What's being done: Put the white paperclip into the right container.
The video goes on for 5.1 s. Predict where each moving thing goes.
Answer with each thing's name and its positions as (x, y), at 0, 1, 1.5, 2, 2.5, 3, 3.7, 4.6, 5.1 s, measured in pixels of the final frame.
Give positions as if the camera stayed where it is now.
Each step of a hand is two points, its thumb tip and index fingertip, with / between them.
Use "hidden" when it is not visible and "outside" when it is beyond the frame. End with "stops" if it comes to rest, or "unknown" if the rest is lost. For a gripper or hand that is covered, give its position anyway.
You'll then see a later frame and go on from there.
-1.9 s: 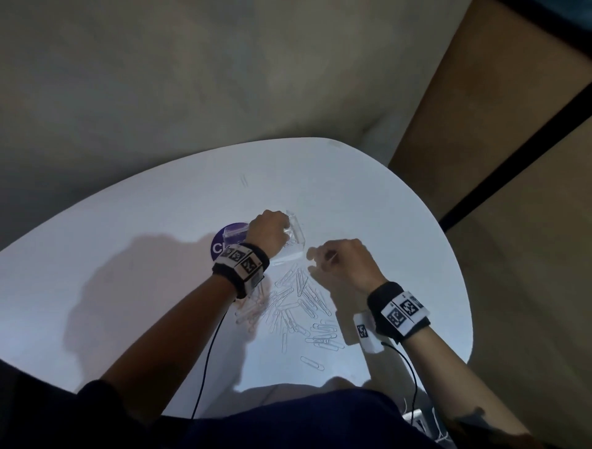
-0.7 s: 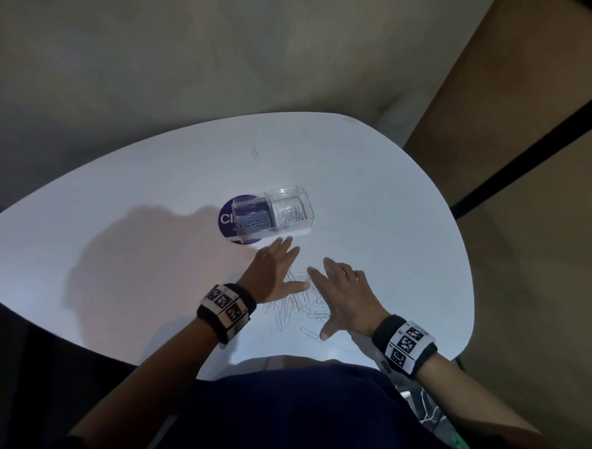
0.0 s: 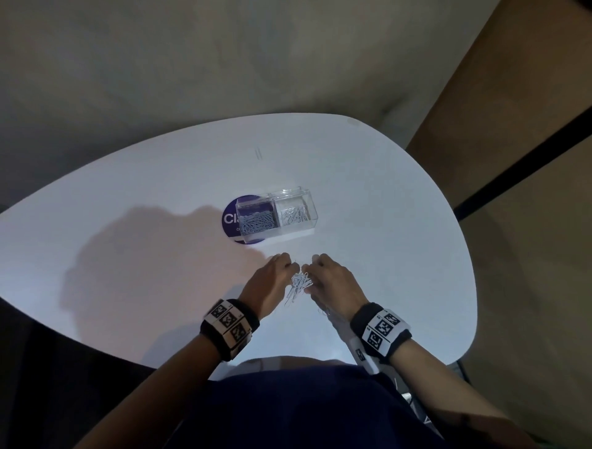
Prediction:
left hand: (276, 282)/(290, 279) (268, 247)/(275, 250) (284, 211)/(289, 210) (287, 211)/(290, 218) (278, 307)/(272, 290) (286, 302)/(298, 253) (284, 265)/(280, 265) (302, 202)/(290, 208) (285, 212)/(296, 206)
right hand: (310, 289)/(305, 274) (306, 203)/(296, 203) (327, 195)/(321, 201) (334, 324)/(334, 276) (305, 285)/(306, 272) (293, 311)/(309, 260) (323, 262)/(330, 265) (338, 203)/(333, 206) (319, 295)/(334, 275)

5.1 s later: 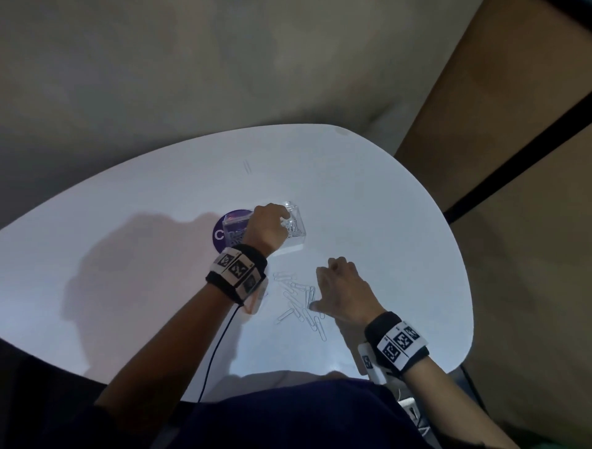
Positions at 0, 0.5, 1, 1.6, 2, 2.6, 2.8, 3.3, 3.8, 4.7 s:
bunch of white paperclips: (300, 302) (300, 302) (288, 304) (275, 293) (263, 253) (289, 218) (280, 231) (280, 231) (280, 231) hidden
small bunch of white paperclips: hidden hidden hidden hidden (281, 299) (281, 299) (281, 299) (281, 299) (290, 296) (298, 248)
left hand: (275, 227)/(287, 219) (257, 307)/(253, 292) (288, 326)/(284, 267) (270, 288)/(268, 285) (274, 260)/(271, 258) (281, 222)/(289, 219) (259, 224)/(269, 227) (265, 326)/(260, 296) (282, 326)/(275, 271) (278, 288)/(272, 290)
right hand: (313, 309)/(327, 288) (305, 316)/(298, 298) (295, 334)/(297, 283) (296, 300)/(298, 292) (300, 301)/(303, 295) (303, 239)/(308, 234) (287, 230)/(290, 223) (309, 312)/(304, 270) (303, 301)/(304, 294) (311, 256)/(312, 258)

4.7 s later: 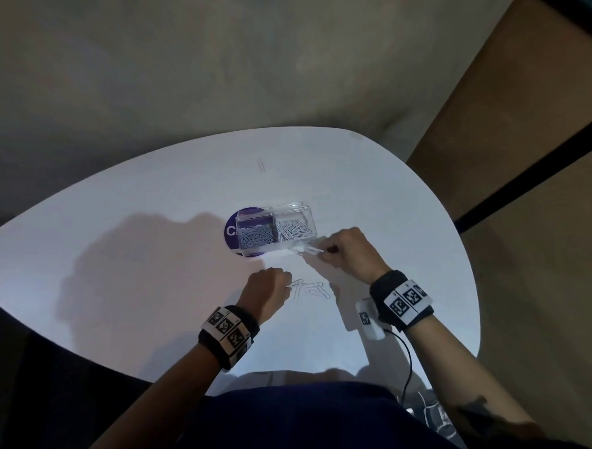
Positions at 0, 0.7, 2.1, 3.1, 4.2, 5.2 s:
small bunch of white paperclips: (310, 247) (300, 227) hidden hidden hidden hidden
few white paperclips: (309, 289) (309, 289) (309, 289) (305, 285) (318, 249) (298, 225)
left hand: (287, 286)/(280, 288) (284, 233)/(278, 239) (273, 295)/(272, 296) (303, 286)/(292, 279) (289, 287)/(291, 282) (279, 224)/(282, 230)
right hand: (322, 256)/(322, 259) (321, 235)/(322, 244) (328, 291)/(339, 291) (326, 294)/(326, 295) (316, 260)/(320, 258) (309, 188)/(305, 194)

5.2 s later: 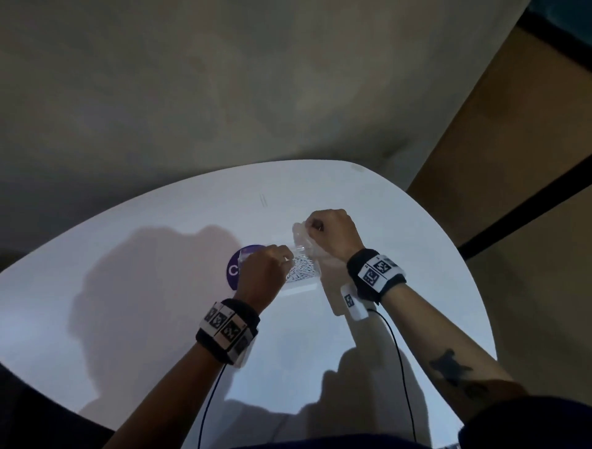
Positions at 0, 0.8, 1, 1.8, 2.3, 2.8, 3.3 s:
clear two-compartment plastic box: (292, 265) (292, 265) (292, 265) (292, 265) (277, 267) (277, 271) (278, 278)
left hand: (282, 266)/(285, 273) (251, 285)/(251, 288) (249, 284)/(249, 286) (238, 261)/(236, 261) (242, 259)/(243, 255) (249, 300)/(256, 281) (254, 299)/(259, 271)
right hand: (312, 228)/(308, 233) (260, 196)/(262, 184) (257, 203)/(261, 189) (298, 264)/(303, 262) (311, 243)/(308, 242) (314, 253)/(304, 246) (308, 285)/(308, 267)

